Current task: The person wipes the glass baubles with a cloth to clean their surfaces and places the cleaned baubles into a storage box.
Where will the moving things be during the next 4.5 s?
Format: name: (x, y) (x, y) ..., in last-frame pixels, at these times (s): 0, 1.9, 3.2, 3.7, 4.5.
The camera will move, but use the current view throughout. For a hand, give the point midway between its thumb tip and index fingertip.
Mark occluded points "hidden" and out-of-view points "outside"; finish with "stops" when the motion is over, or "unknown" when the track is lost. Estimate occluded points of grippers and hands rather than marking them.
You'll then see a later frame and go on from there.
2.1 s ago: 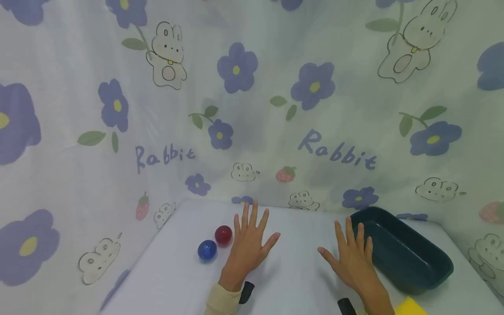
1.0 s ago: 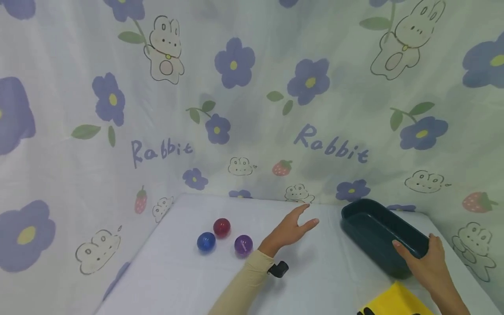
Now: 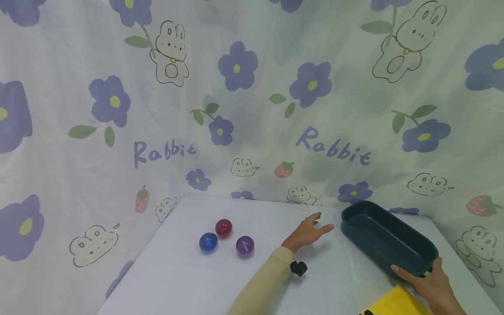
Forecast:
dark teal storage box: (388, 239) (360, 237) (326, 232) (315, 230) (307, 230)
left hand: (319, 221) (321, 229) (289, 230) (278, 230) (269, 233)
right hand: (414, 265) (384, 252) (352, 243) (341, 240) (332, 241)

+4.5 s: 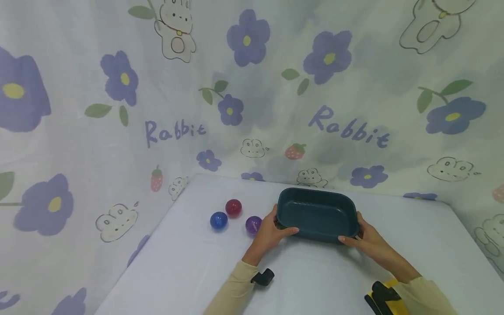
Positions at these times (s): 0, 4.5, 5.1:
purple glass bauble: (254, 226) (259, 229) (279, 218)
yellow cloth with black edging: (388, 297) (386, 275) (369, 236)
left hand: (279, 217) (252, 230) (274, 219)
right hand: (343, 226) (400, 274) (374, 232)

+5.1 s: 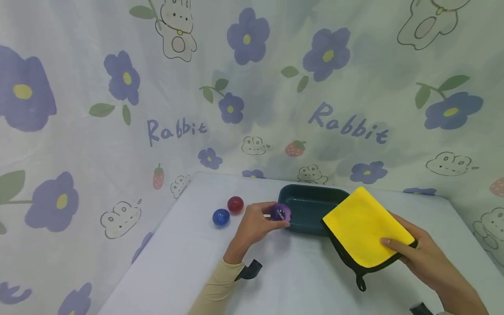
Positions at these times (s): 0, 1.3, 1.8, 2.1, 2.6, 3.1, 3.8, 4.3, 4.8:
purple glass bauble: (280, 214) (305, 211) (307, 212) (305, 214) (306, 220) (311, 220) (311, 213) (307, 210) (305, 211)
yellow cloth with black edging: (368, 229) (319, 211) (320, 211) (315, 211) (313, 213) (320, 214) (325, 215) (323, 216) (320, 216)
left hand: (275, 215) (304, 211) (307, 212) (308, 217) (311, 226) (312, 225) (309, 212) (304, 209) (304, 213)
right hand: (374, 226) (314, 214) (315, 214) (313, 218) (313, 220) (318, 216) (321, 215) (318, 218) (315, 220)

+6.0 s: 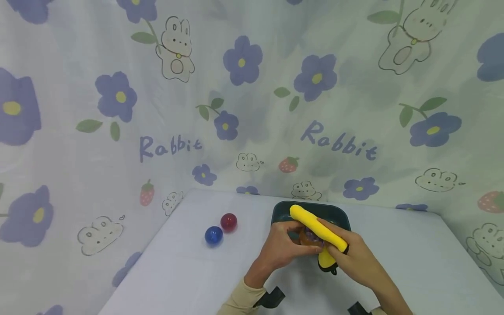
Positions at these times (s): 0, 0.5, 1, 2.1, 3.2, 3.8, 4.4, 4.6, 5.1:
purple glass bauble: (310, 237) (309, 233) (307, 225) (307, 239) (311, 229) (309, 226) (304, 225) (304, 228) (310, 235)
left hand: (311, 240) (307, 233) (304, 223) (309, 239) (308, 228) (307, 225) (303, 225) (307, 229) (311, 238)

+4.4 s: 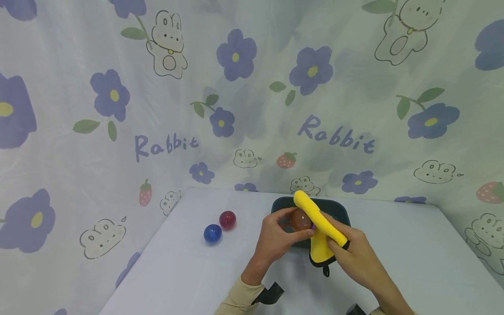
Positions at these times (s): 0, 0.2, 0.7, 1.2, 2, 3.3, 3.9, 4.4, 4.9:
purple glass bauble: (302, 221) (301, 224) (308, 231) (310, 229) (308, 223) (302, 225) (307, 231) (310, 228) (307, 224)
left hand: (300, 221) (304, 226) (308, 234) (309, 228) (305, 222) (305, 225) (309, 232) (308, 227) (305, 223)

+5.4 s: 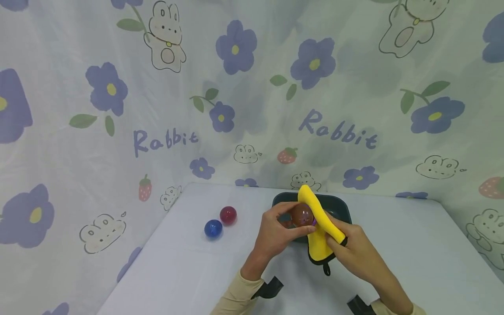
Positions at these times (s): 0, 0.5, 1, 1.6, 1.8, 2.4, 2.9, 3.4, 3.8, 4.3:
purple glass bauble: (303, 215) (302, 219) (306, 226) (309, 224) (308, 220) (301, 213) (300, 216) (304, 223) (307, 224) (307, 219)
left hand: (301, 216) (302, 220) (307, 227) (307, 223) (305, 220) (297, 211) (298, 215) (305, 229) (306, 224) (303, 218)

